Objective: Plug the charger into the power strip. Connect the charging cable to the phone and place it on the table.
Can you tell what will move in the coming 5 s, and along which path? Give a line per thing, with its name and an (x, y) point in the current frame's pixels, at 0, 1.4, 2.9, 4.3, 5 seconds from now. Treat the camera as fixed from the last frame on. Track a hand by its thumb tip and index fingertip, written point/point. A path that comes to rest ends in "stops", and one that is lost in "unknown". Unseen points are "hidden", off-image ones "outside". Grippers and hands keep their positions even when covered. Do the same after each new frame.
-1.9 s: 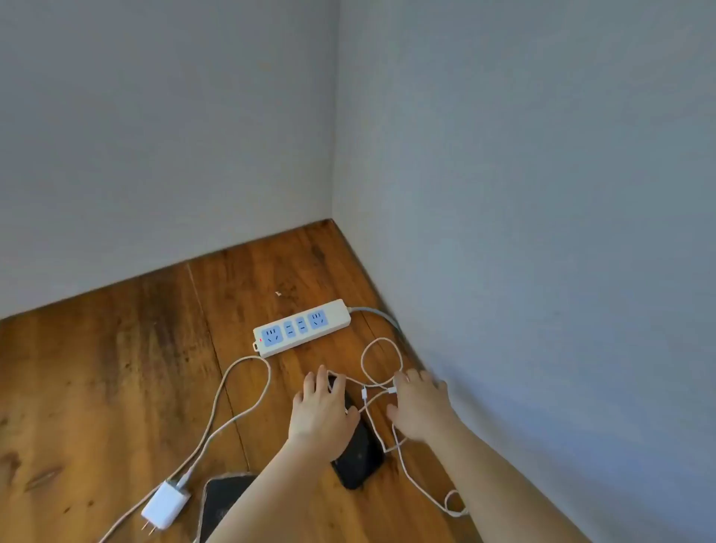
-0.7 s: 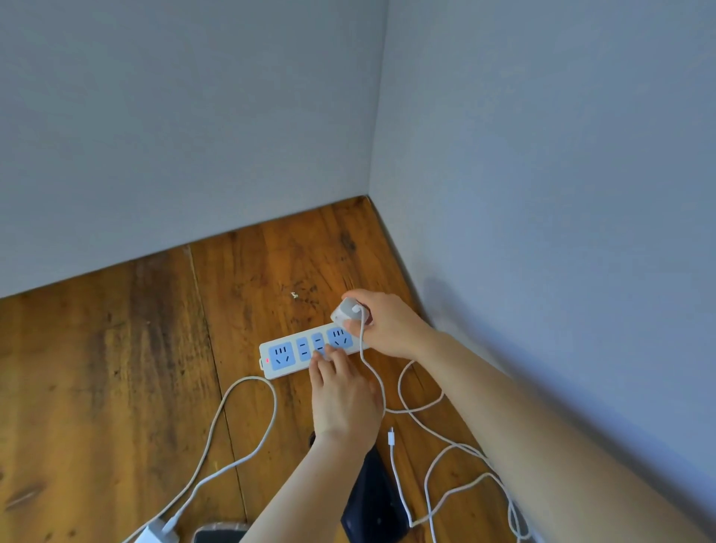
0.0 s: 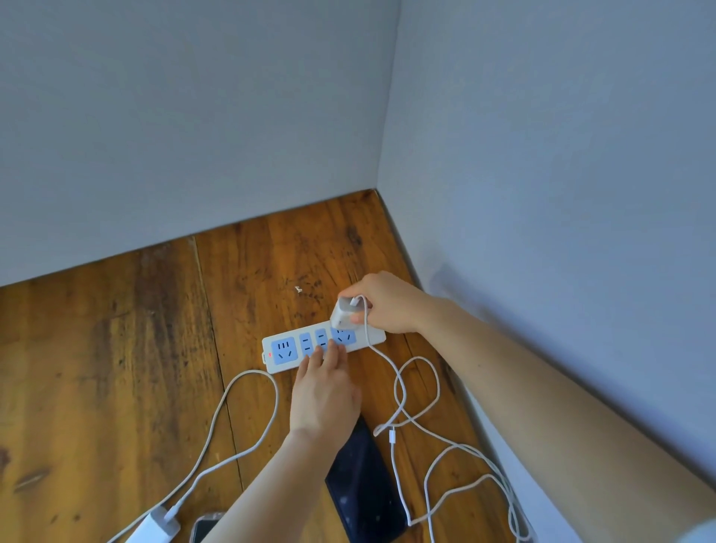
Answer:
white charger plug: (347, 313) (338, 334) hidden hidden hidden
phone in black case: (362, 484) (362, 484) (353, 455) outside outside
thin white charging cable: (447, 443) (441, 440) (466, 468) outside outside
left hand: (353, 371)/(342, 333) (357, 383)/(341, 334) (359, 506)/(303, 464) outside outside
right hand: (351, 317)/(339, 306) (345, 320)/(343, 303) (433, 517)/(427, 494) outside outside

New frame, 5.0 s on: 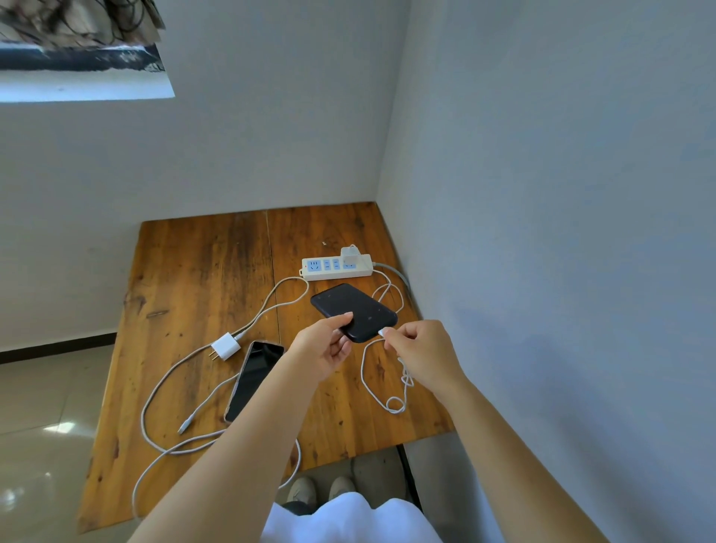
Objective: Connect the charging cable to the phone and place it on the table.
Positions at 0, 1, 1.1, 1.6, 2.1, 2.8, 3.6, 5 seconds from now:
phone in black case: (354, 312) (354, 302) (355, 301) (355, 303) (358, 304) (358, 306) (355, 310) (349, 360)
thin white charging cable: (389, 401) (393, 400) (394, 400) (393, 400) (393, 400) (394, 400) (394, 398) (403, 348)
left hand: (356, 319)/(352, 325) (346, 311)/(342, 309) (346, 309)/(343, 307) (347, 307)/(347, 308) (348, 308)/(346, 309) (348, 310)/(348, 311) (345, 317)/(343, 315) (335, 362)/(326, 363)
right hand: (386, 325)/(387, 349) (388, 334)/(383, 350) (389, 336)/(383, 350) (388, 342)/(380, 355) (389, 344)/(383, 359) (389, 347)/(384, 364) (384, 354)/(384, 366) (382, 389)/(377, 379)

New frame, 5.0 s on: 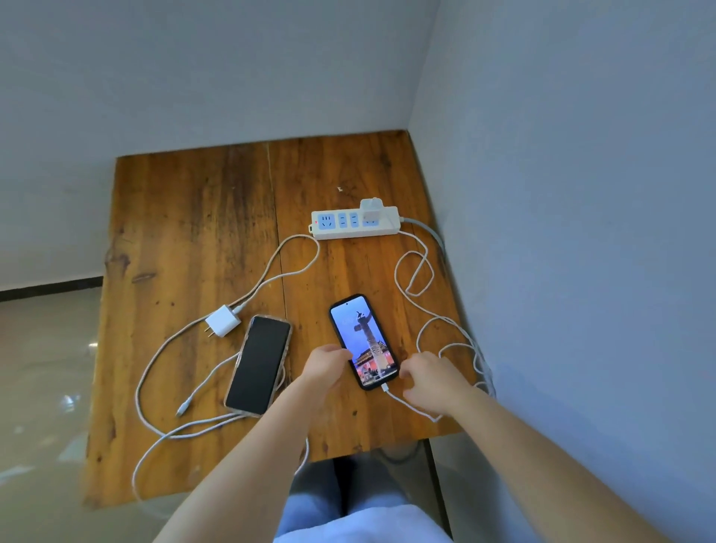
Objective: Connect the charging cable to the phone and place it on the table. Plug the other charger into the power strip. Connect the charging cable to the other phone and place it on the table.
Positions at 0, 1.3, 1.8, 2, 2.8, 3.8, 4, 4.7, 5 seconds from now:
white charger plug: (223, 321) (305, 199) (331, 205) (330, 205) (318, 208) stops
thick white charging cable: (139, 397) (175, 326) (196, 327) (196, 331) (196, 343) (169, 363) stops
left hand: (347, 349)/(337, 346) (299, 284)/(271, 248) (319, 259)/(316, 217) (315, 261)/(313, 217) (321, 257)/(316, 220) (303, 272)/(297, 231) (270, 300)/(260, 266) (181, 433)/(185, 403) (225, 400)/(221, 376)
right hand: (402, 387)/(396, 371) (297, 198)/(310, 204) (324, 191)/(342, 206) (318, 190)/(334, 202) (312, 193)/(320, 203) (306, 202)/(306, 191) (297, 253)/(298, 243) (271, 425)/(276, 401) (277, 431)/(281, 422)

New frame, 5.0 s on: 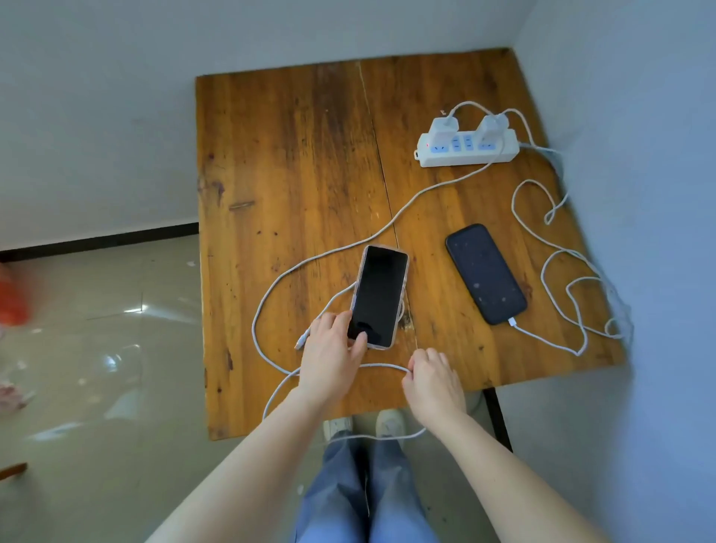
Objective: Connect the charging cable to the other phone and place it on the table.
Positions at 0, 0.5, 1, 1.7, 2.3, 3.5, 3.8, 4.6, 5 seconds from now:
phone in clear case: (378, 296) (369, 292) (241, 322) (293, 277) (308, 253) (316, 246) (324, 239) stops
thick white charging cable: (263, 302) (263, 302) (336, 367) (387, 406) (404, 417) (419, 418) stops
left hand: (363, 326)/(350, 304) (359, 302)/(351, 302) (243, 340)/(241, 331) (290, 316)/(292, 305) (304, 304)/(310, 290) (315, 305)/(317, 277) (317, 306)/(323, 275) (322, 298)/(324, 263) (319, 302)/(319, 267)
right hand: (408, 362)/(407, 356) (409, 344)/(409, 330) (317, 312)/(310, 303) (357, 311)/(371, 358) (372, 343)/(364, 323) (369, 341)/(360, 361) (373, 343)/(365, 356) (378, 335)/(370, 354) (376, 336)/(368, 348)

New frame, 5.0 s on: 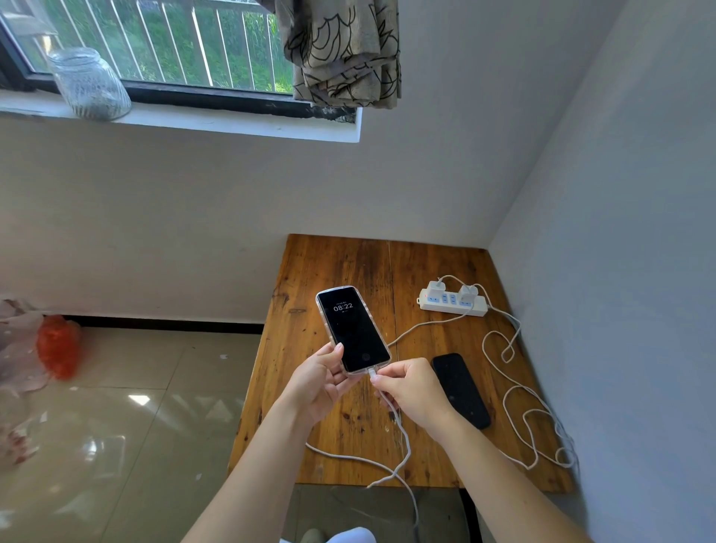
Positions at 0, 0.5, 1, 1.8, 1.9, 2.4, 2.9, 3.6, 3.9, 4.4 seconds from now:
phone in clear case: (352, 329) (353, 329) (351, 330) (353, 330) (353, 330) (354, 328) (359, 327) (361, 324) (362, 320) (343, 306)
thick white charging cable: (394, 471) (393, 472) (393, 473) (395, 473) (395, 473) (397, 471) (400, 469) (402, 466) (401, 463) (398, 450)
left hand: (347, 352)/(348, 339) (348, 353)/(349, 340) (345, 353)/(349, 342) (347, 354)/(349, 342) (348, 353)/(350, 342) (350, 352)/(351, 340) (355, 350)/(356, 339) (357, 346)/(358, 335) (357, 342)/(357, 333) (335, 322)/(338, 316)
right hand: (373, 374)/(368, 382) (373, 375)/(367, 383) (370, 374)/(365, 383) (372, 375)/(367, 387) (372, 374)/(367, 387) (375, 374)/(370, 385) (380, 372)/(375, 380) (382, 367)/(377, 374) (381, 361)/(377, 369) (399, 359)/(398, 362)

